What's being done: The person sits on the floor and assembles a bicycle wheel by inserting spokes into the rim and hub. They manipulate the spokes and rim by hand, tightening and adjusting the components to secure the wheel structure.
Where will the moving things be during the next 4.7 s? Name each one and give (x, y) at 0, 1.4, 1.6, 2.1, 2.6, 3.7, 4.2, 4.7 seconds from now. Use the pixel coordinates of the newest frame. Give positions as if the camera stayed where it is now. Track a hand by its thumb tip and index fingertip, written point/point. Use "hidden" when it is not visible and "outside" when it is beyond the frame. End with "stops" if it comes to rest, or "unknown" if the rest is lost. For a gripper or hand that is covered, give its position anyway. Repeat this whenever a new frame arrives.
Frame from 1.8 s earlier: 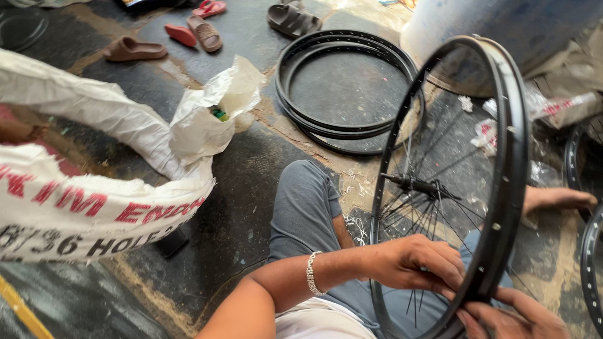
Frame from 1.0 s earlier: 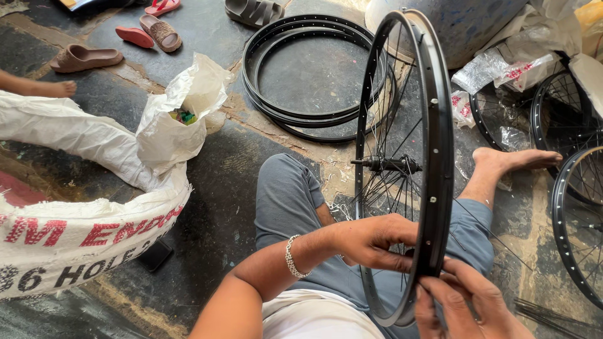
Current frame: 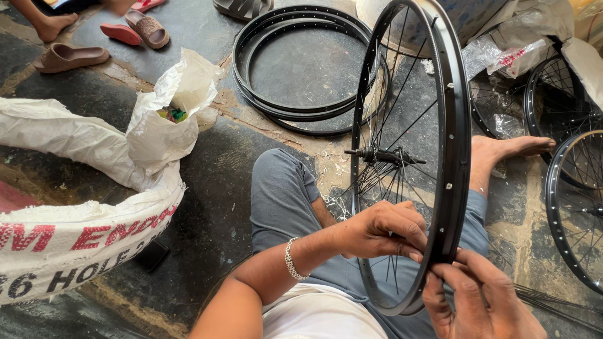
black bicycle wheel with hub and partly laced spokes: (402, 158) (398, 156) (401, 157) (401, 158) (399, 158) (397, 159) (399, 159) (389, 157)
left hand: (416, 264)/(422, 258) (412, 268)/(418, 262) (412, 266)/(416, 262) (412, 266)/(421, 262) (410, 268)/(418, 263) (413, 270)/(417, 260) (417, 267)/(424, 260) (402, 269)/(408, 262)
right hand: (433, 272)/(446, 265) (424, 278)/(435, 265) (428, 274)/(440, 268) (429, 272)/(440, 266) (426, 276)/(436, 271) (421, 269)/(444, 258) (436, 286)/(460, 277) (447, 311)/(459, 305)

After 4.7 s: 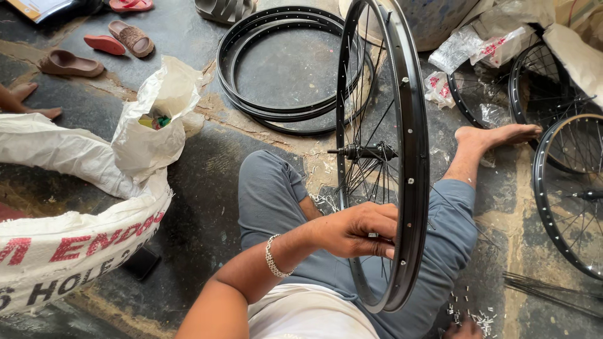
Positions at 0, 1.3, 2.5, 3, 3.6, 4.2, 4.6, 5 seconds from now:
black bicycle wheel with hub and partly laced spokes: (379, 153) (393, 155) (399, 151) (396, 151) (397, 150) (404, 151) stops
left hand: (395, 263)/(401, 255) (415, 263)/(419, 255) (474, 216)/(477, 204) (479, 206)/(477, 205) (475, 207)/(480, 201) (436, 232)/(450, 214) (416, 244)/(425, 232) (404, 236)/(430, 218)
right hand: (449, 307)/(460, 301) (454, 312)/(453, 311) (505, 265)/(496, 269) (498, 261)/(488, 263) (502, 262)/(490, 264) (510, 275)/(496, 270) (512, 275)/(502, 265) (511, 276)/(501, 267)

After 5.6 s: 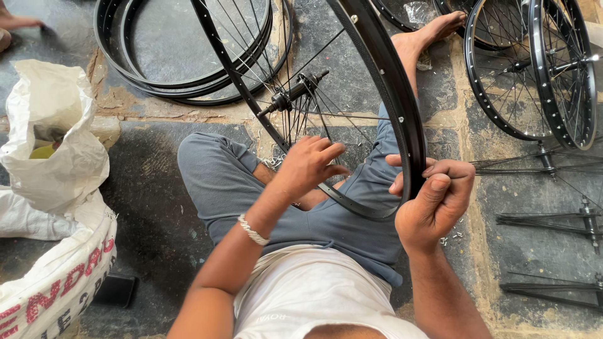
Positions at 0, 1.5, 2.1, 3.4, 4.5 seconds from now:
black bicycle wheel with hub and partly laced spokes: (313, 96) (300, 97) (302, 95) (282, 88) (303, 97)
left hand: (348, 173)/(339, 153) (366, 182)/(381, 176) (366, 182)/(378, 180) (354, 183)/(362, 169) (308, 174)/(311, 169)
right hand: (439, 180)/(431, 172) (415, 204)/(418, 198) (385, 202)/(396, 194) (370, 194)/(375, 173) (330, 197)/(337, 182)

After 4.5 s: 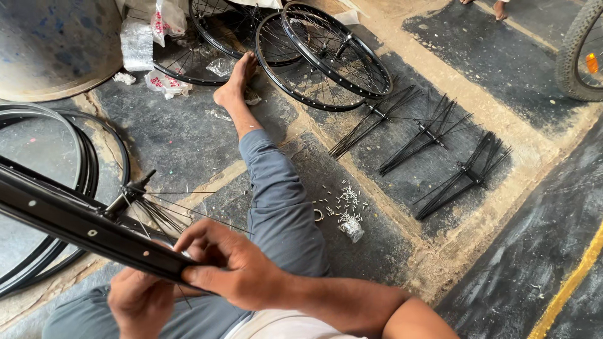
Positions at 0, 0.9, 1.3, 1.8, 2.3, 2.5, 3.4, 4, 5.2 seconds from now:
black bicycle wheel with hub and partly laced spokes: (108, 212) (101, 234) (77, 243) (78, 249) (103, 228) (128, 207) (158, 181) (169, 182) (183, 186)
left hand: (178, 264)/(175, 259) (206, 281)/(207, 272) (201, 277)/(197, 268) (202, 284)/(197, 269) (212, 269)/(202, 255) (216, 266)/(208, 251) (89, 196)/(96, 196) (106, 199)/(127, 205) (106, 200)/(94, 201)
right hand: (188, 279)/(188, 261) (215, 279)/(216, 274) (219, 272)/(223, 259) (215, 273)/(225, 254) (238, 242)/(222, 231) (274, 216)/(264, 216) (266, 212)/(249, 217) (280, 208)/(264, 216) (317, 219)/(308, 231)

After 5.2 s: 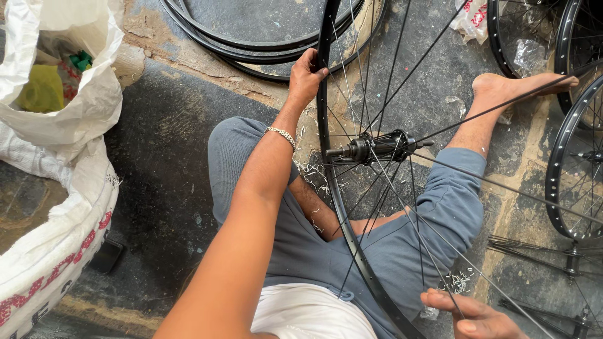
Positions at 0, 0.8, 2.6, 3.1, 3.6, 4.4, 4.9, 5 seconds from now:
black bicycle wheel with hub and partly laced spokes: (400, 147) (403, 146) (419, 154) (429, 156) (431, 170) (464, 195) (443, 209) (450, 216)
left hand: (327, 70)/(321, 61) (325, 11)/(330, 8) unknown
right hand: (469, 322)/(437, 306) (479, 333)/(461, 317) outside/(448, 328) outside/(439, 317) outside/(437, 317) outside/(446, 317) outside outside

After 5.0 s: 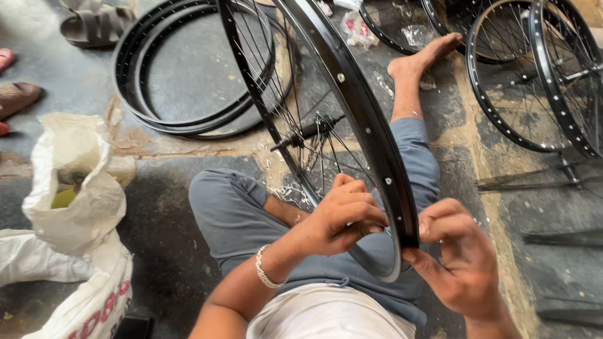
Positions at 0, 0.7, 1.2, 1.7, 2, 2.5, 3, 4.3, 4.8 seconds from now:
black bicycle wheel with hub and partly laced spokes: (321, 129) (317, 122) (313, 122) (313, 125) (315, 124) (312, 125) (311, 120) (319, 122) (320, 121)
left hand: (380, 231)/(382, 224) (385, 239)/(386, 227) (387, 241)/(388, 226) (384, 239)/(381, 224) (383, 239)/(384, 228) (382, 239)/(382, 223) (379, 235)/(384, 223) (395, 237)/(393, 226) (388, 226)/(393, 212)
right hand: (404, 249)/(419, 237) (406, 241)/(401, 236) (403, 246)/(403, 239) (398, 242)/(407, 236) (388, 243)/(400, 233) (387, 244)/(400, 232) (392, 237)/(399, 231) (408, 252)/(433, 230) (361, 249)/(383, 228)

